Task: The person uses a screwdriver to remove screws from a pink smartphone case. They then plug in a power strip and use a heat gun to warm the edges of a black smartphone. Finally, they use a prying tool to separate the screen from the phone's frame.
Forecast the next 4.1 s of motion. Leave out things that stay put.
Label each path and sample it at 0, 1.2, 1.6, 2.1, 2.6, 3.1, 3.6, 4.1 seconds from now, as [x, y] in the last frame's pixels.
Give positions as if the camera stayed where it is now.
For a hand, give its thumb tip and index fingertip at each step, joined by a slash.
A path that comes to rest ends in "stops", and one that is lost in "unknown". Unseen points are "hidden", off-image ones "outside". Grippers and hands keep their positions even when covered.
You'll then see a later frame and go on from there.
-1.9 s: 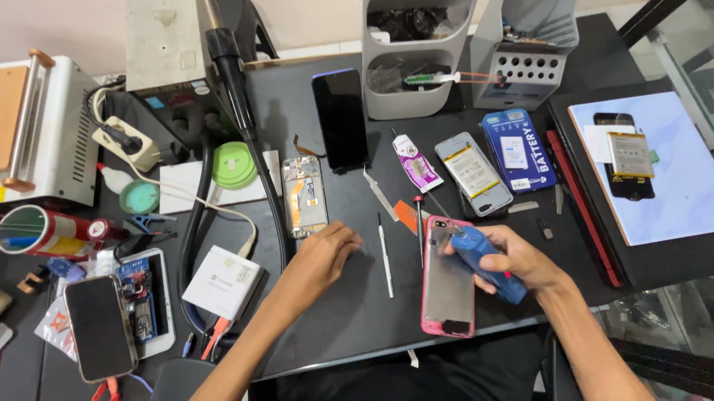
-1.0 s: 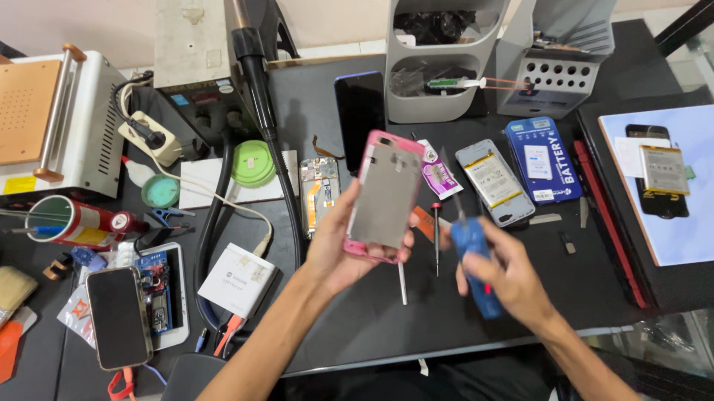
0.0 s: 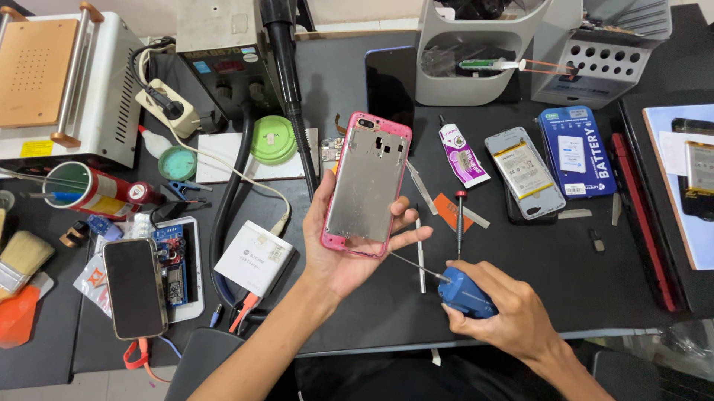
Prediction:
pink phone housing: [367, 185] [383, 195] [383, 191] stops
left hand: [323, 171]/[393, 174] [348, 169]/[413, 190] [347, 168]/[410, 181] [342, 169]/[411, 182] stops

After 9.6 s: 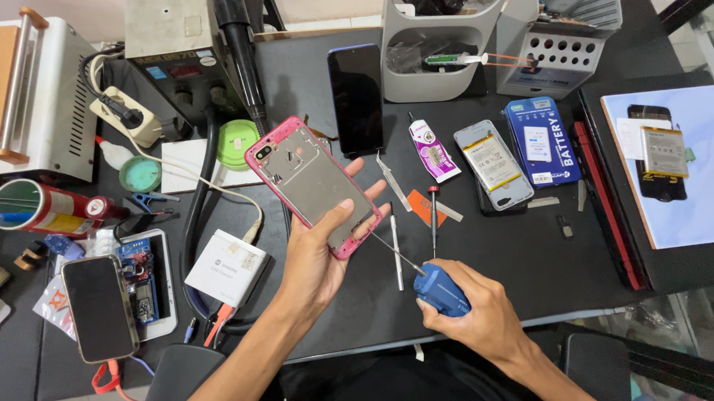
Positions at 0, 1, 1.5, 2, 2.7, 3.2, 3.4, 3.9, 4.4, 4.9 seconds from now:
pink phone housing: [314, 187] [316, 187] [315, 188] [314, 188] [314, 186] [313, 187] [313, 187] [351, 199] [370, 202] [369, 202]
left hand: [350, 202]/[335, 160] [351, 203]/[335, 161] [351, 203]/[336, 162] [349, 204]/[334, 161] [349, 203]/[337, 162] [348, 202]/[334, 160] [348, 201]/[338, 163] [317, 192]/[371, 198] [336, 195]/[388, 202] [335, 195]/[389, 204]
right hand: [423, 303]/[429, 266] [423, 307]/[427, 269] [422, 307]/[429, 268] [420, 311]/[424, 272] [421, 311]/[424, 271] [421, 312]/[423, 272] [420, 313]/[422, 272] [434, 310]/[432, 266] [427, 312]/[425, 268] [425, 318]/[422, 273]

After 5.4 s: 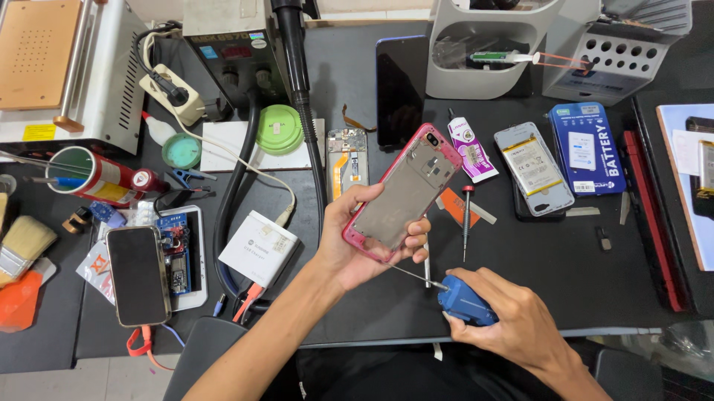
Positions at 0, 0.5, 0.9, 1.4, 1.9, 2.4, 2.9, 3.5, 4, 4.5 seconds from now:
pink phone housing: [403, 193] [399, 189] [430, 221] [495, 261] stops
blue electric screwdriver tool: [466, 302] [467, 298] [546, 265] [596, 288] [590, 297] [583, 303] [596, 276] [581, 273] [580, 274] [592, 265]
left hand: [376, 184]/[426, 194] [372, 182]/[424, 190] [431, 221]/[440, 213] [506, 262]/[495, 215] [523, 262]/[513, 254] [511, 287]/[524, 274] [406, 239]/[403, 232] [401, 233]/[385, 229] [431, 237]/[420, 196] [405, 247]/[426, 212]
right hand: [455, 318]/[453, 274] [452, 314]/[455, 271] [522, 281]/[526, 248] [573, 303]/[573, 264] [568, 314]/[574, 274] [560, 320]/[572, 281] [565, 285]/[585, 255] [551, 280]/[576, 253] [550, 280]/[573, 255] [565, 271]/[600, 243]

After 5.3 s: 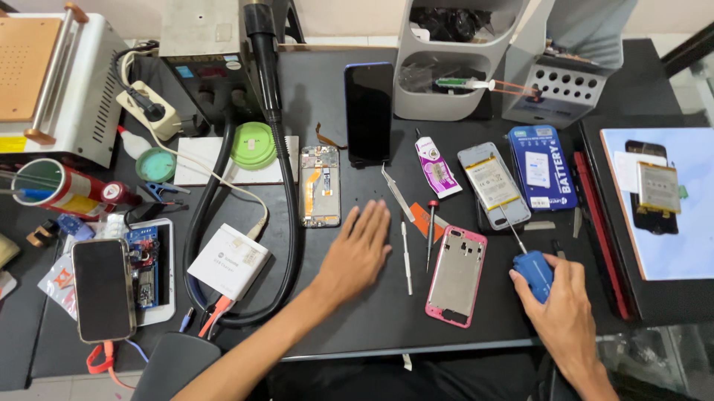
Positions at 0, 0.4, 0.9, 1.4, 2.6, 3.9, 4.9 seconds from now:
pink phone housing: [456, 276] [468, 280] [480, 273] stops
blue electric screwdriver tool: [534, 275] [540, 291] stops
phone screen assembly: [320, 186] [320, 186] [320, 186] [320, 186] [326, 181] [365, 247] [351, 254]
slim silver craft knife: [406, 256] [434, 247] [443, 230] stops
small red-capped screwdriver: [431, 233] [438, 232] [446, 217] stops
left hand: [388, 247]/[384, 211] [409, 272]/[423, 240] [361, 253]/[370, 227] [355, 244]/[369, 208] [340, 203]/[325, 152] [350, 221]/[363, 213] [339, 226]/[312, 192]
right hand: [514, 274]/[545, 258] [475, 289]/[489, 260] [370, 253]/[383, 206] [381, 286]/[379, 245] [389, 233]/[403, 232] [384, 237]/[389, 205] [356, 201]/[379, 206]

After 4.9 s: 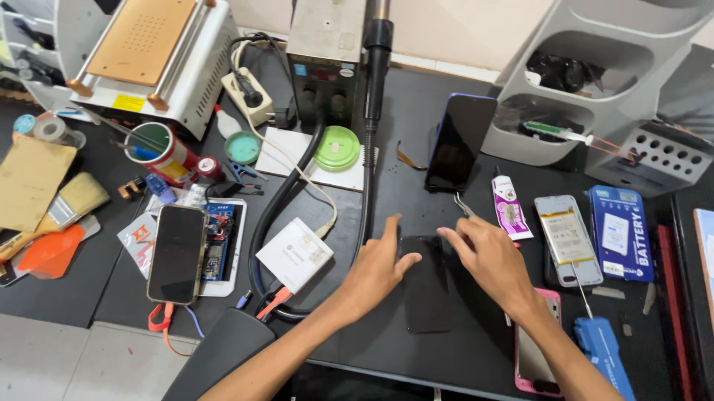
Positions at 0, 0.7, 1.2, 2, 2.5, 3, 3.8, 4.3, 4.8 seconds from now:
left hand: [418, 253]/[397, 214] [236, 96]/[218, 86] [241, 104]/[231, 85] [244, 107]/[235, 91] [250, 115]/[241, 95] [247, 111]/[240, 95] [251, 113]/[243, 103] [251, 112]/[242, 102] [244, 110]/[236, 96]
right hand: [441, 233]/[462, 243] [235, 89]/[247, 83] [233, 83]/[248, 84] [235, 88]/[249, 87] [239, 93]/[248, 86] [242, 97]/[250, 89] [240, 100]/[254, 86] [240, 99]/[252, 82] [234, 98]/[255, 83]

